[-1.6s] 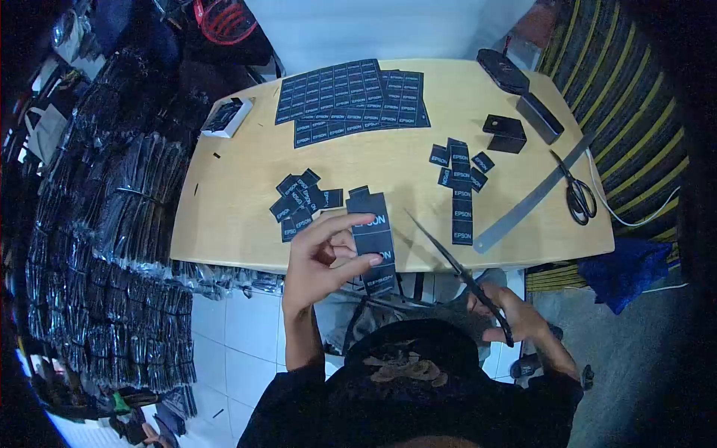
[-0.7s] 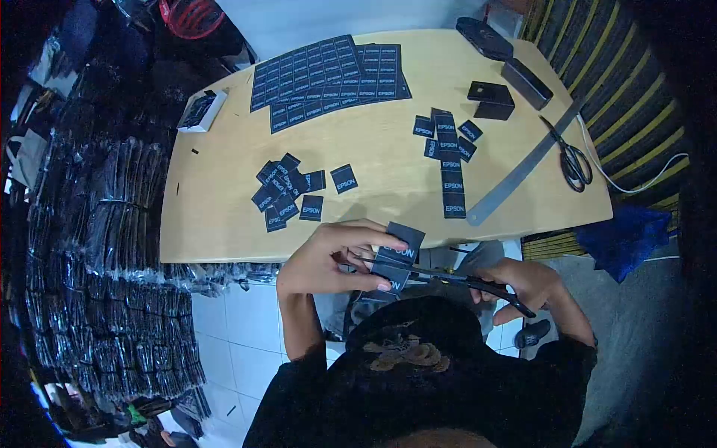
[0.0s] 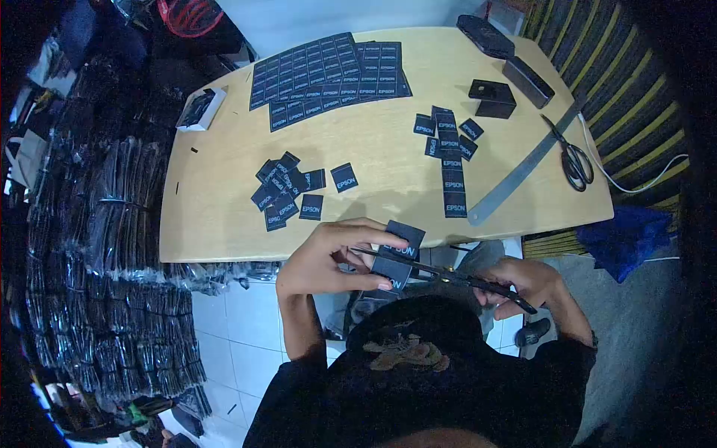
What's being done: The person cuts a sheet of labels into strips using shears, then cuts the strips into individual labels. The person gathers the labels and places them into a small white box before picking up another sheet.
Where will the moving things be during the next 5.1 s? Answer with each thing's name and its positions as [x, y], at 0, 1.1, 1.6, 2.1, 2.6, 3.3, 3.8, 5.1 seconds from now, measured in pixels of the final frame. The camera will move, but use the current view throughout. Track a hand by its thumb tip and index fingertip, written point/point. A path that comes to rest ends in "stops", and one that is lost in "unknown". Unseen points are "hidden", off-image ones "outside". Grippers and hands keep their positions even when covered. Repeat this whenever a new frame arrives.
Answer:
large black shears: [451, 277] [467, 262] [435, 193] [445, 188] [467, 250] [454, 277] [451, 276] [437, 193]
black Epson label strip: [397, 256] [321, 233] [403, 249] [414, 237] [373, 240] [397, 275] [396, 274] [417, 250]
left hand: [384, 289]/[400, 243] [323, 213]/[300, 156] [414, 257]/[384, 182] [413, 262]/[416, 235] [374, 247]/[358, 192] [395, 283]/[412, 233] [393, 283]/[412, 231] [418, 276]/[415, 243]
right hand: [489, 326]/[486, 302] [475, 313]/[483, 300] [412, 257]/[418, 246] [428, 254]/[436, 249] [490, 317]/[480, 277] [494, 333]/[485, 301] [488, 324]/[492, 301] [415, 259]/[436, 257]

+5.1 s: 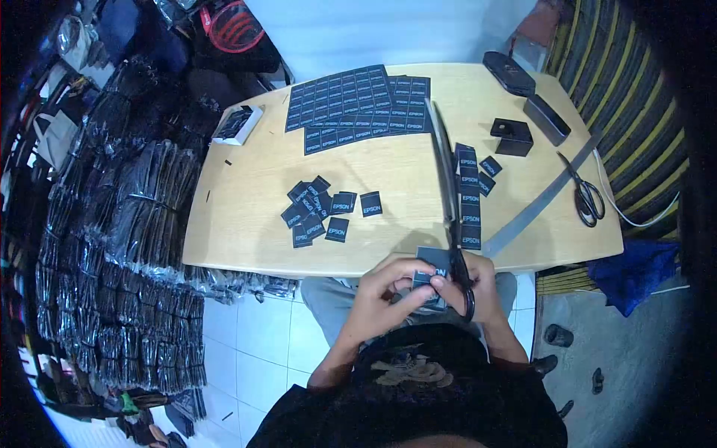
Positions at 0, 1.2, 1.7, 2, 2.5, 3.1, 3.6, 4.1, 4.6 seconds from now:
large black shears: [454, 224] [459, 298] [458, 297] [458, 299] [458, 299] [465, 284] [485, 271] [490, 249] [484, 240]
black Epson label strip: [431, 274] [407, 281] [412, 282] [412, 282] [412, 285] [353, 224] hidden hidden hidden
black Epson label strip: [469, 198] [469, 198] [469, 198] [469, 198] [469, 198] [469, 198] [469, 198] [475, 244] [454, 281]
left hand: [430, 298]/[430, 268] [398, 307]/[411, 263] [405, 309]/[417, 263] [405, 310]/[417, 264] [404, 303]/[419, 263] [360, 235]/[356, 212] [449, 252]/[448, 213] [454, 280]/[470, 270] [421, 276]/[445, 248]
right hand: [429, 283]/[448, 282] [492, 349]/[486, 322] [493, 349]/[486, 323] [493, 350]/[486, 322] [491, 346]/[493, 325] [496, 335]/[504, 321] [486, 325]/[490, 319] [482, 275]/[469, 284] [454, 287]/[455, 284]

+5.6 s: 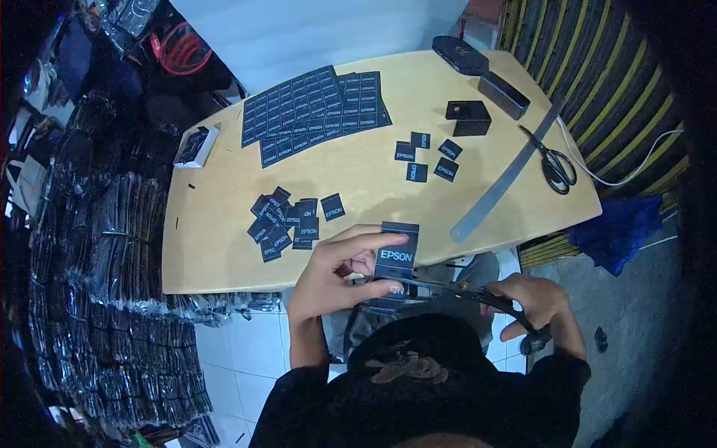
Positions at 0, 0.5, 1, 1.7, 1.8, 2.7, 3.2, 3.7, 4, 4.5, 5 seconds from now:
large black shears: [462, 290] [459, 290] [456, 286] [425, 256] [413, 243] [452, 278] [443, 289] [440, 287] [439, 284] [432, 275] [392, 253]
black Epson label strip: [394, 267] [402, 272] [400, 273] [341, 264] [380, 269] [351, 249] [377, 287] [378, 286] [362, 294] [283, 268] [309, 258]
left hand: [394, 288]/[399, 239] [400, 296]/[414, 247] [399, 292]/[411, 242] [349, 264]/[308, 201] [385, 274]/[353, 205] [356, 266]/[344, 219] [380, 302]/[391, 254] [377, 303]/[389, 255] [367, 297]/[376, 248] [280, 260]/[232, 213] [310, 259]/[279, 216]
right hand: [496, 346]/[490, 310] [492, 338]/[489, 310] [487, 326]/[495, 308] [441, 314]/[440, 292] [417, 309]/[417, 287] [480, 332]/[471, 298] [482, 333]/[473, 306] [473, 326]/[475, 307] [468, 320]/[479, 305] [456, 321]/[462, 306] [405, 311]/[408, 293]

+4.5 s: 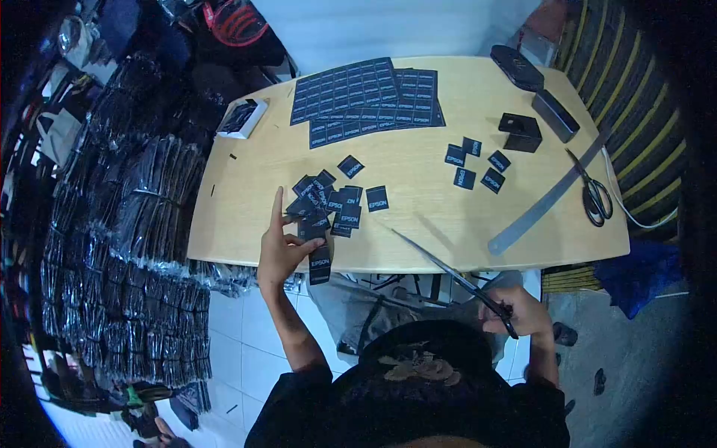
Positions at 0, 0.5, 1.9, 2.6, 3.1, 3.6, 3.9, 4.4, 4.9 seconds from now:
large black shears: [465, 283] [432, 255] [496, 251] [485, 283] [485, 288] [480, 288] [479, 287] [481, 288] [474, 264]
black Epson label strip: [318, 252] [347, 247] [406, 244] [412, 266] [421, 280] [423, 281] [422, 282] [411, 292] [349, 230]
left hand: [317, 243]/[276, 189] [350, 247]/[325, 199] [405, 248]/[397, 220] [411, 277]/[414, 238] [421, 296]/[432, 254] [425, 296]/[438, 252] [423, 297]/[436, 251] [416, 295]/[429, 247] [351, 235]/[311, 178]
right hand: [480, 333]/[487, 319] [434, 314]/[440, 297] [506, 325]/[482, 277] [509, 338]/[502, 305] [513, 345]/[502, 311] [507, 338]/[506, 311] [504, 335]/[508, 311] [504, 328]/[514, 311] [489, 322]/[493, 300]

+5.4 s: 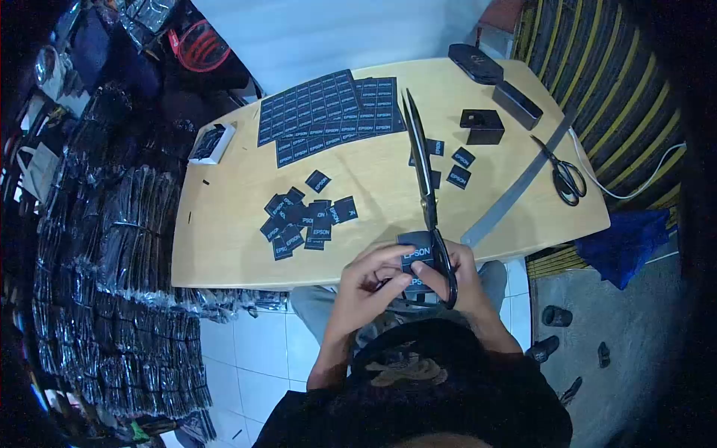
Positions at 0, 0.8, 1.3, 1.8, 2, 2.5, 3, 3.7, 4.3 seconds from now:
large black shears: [429, 207] [454, 284] [443, 287] [440, 286] [439, 286] [441, 284] [450, 288] [462, 289] [457, 265]
black Epson label strip: [417, 263] [354, 243] [382, 270] [384, 268] [384, 268] [374, 261] [377, 262] [321, 214] hidden
left hand: [406, 277]/[410, 249] [360, 254]/[352, 221] [377, 291]/[382, 256] [383, 285]/[388, 252] [383, 287]/[389, 252] [372, 281]/[378, 245] [375, 278]/[379, 243] [329, 231]/[316, 201] outside/[420, 400]
right hand: [414, 267]/[410, 249] [476, 342]/[472, 306] [477, 338]/[468, 312] [471, 335]/[467, 310] [469, 332]/[468, 311] [468, 325]/[474, 310] [472, 325]/[480, 311] [478, 326]/[488, 317] [470, 306]/[479, 311]

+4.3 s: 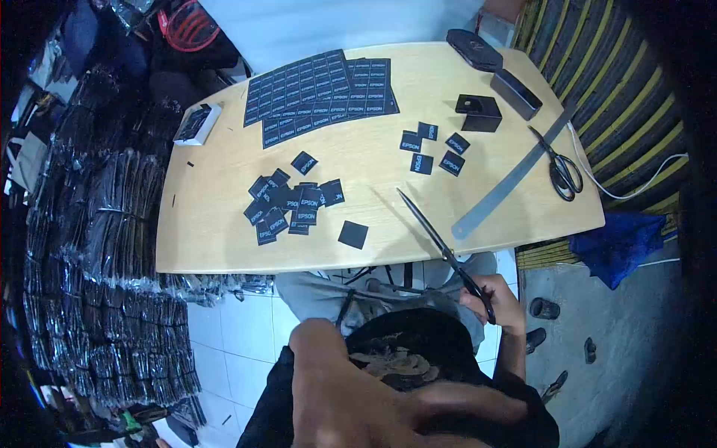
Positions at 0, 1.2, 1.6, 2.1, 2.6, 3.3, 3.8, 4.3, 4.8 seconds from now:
large black shears: [448, 255] [451, 224] [434, 210] [437, 210] [437, 210] [399, 192] [390, 209] [384, 206] [398, 212]
pile of cut black labels: [285, 206] [287, 203] [331, 185] [352, 188] [366, 204] [234, 130] [190, 109] [200, 116] [195, 124]
small black Epson label: [304, 162] [304, 162] [311, 158] [340, 145] stops
left hand: outside/[407, 416] [326, 224]/[287, 181] [376, 227]/[343, 169] [377, 216]/[355, 164] [379, 219]/[373, 195] [235, 133]/[229, 130] [191, 109]/[186, 114] [202, 111]/[195, 105] [182, 137]/[170, 138]
right hand: [460, 299]/[469, 304] [448, 271]/[454, 271] [433, 243]/[442, 258] [434, 243]/[441, 252] [433, 244]/[439, 252] [390, 240]/[399, 234] [393, 247]/[402, 238] [390, 241]/[393, 228] [403, 252]/[406, 236]

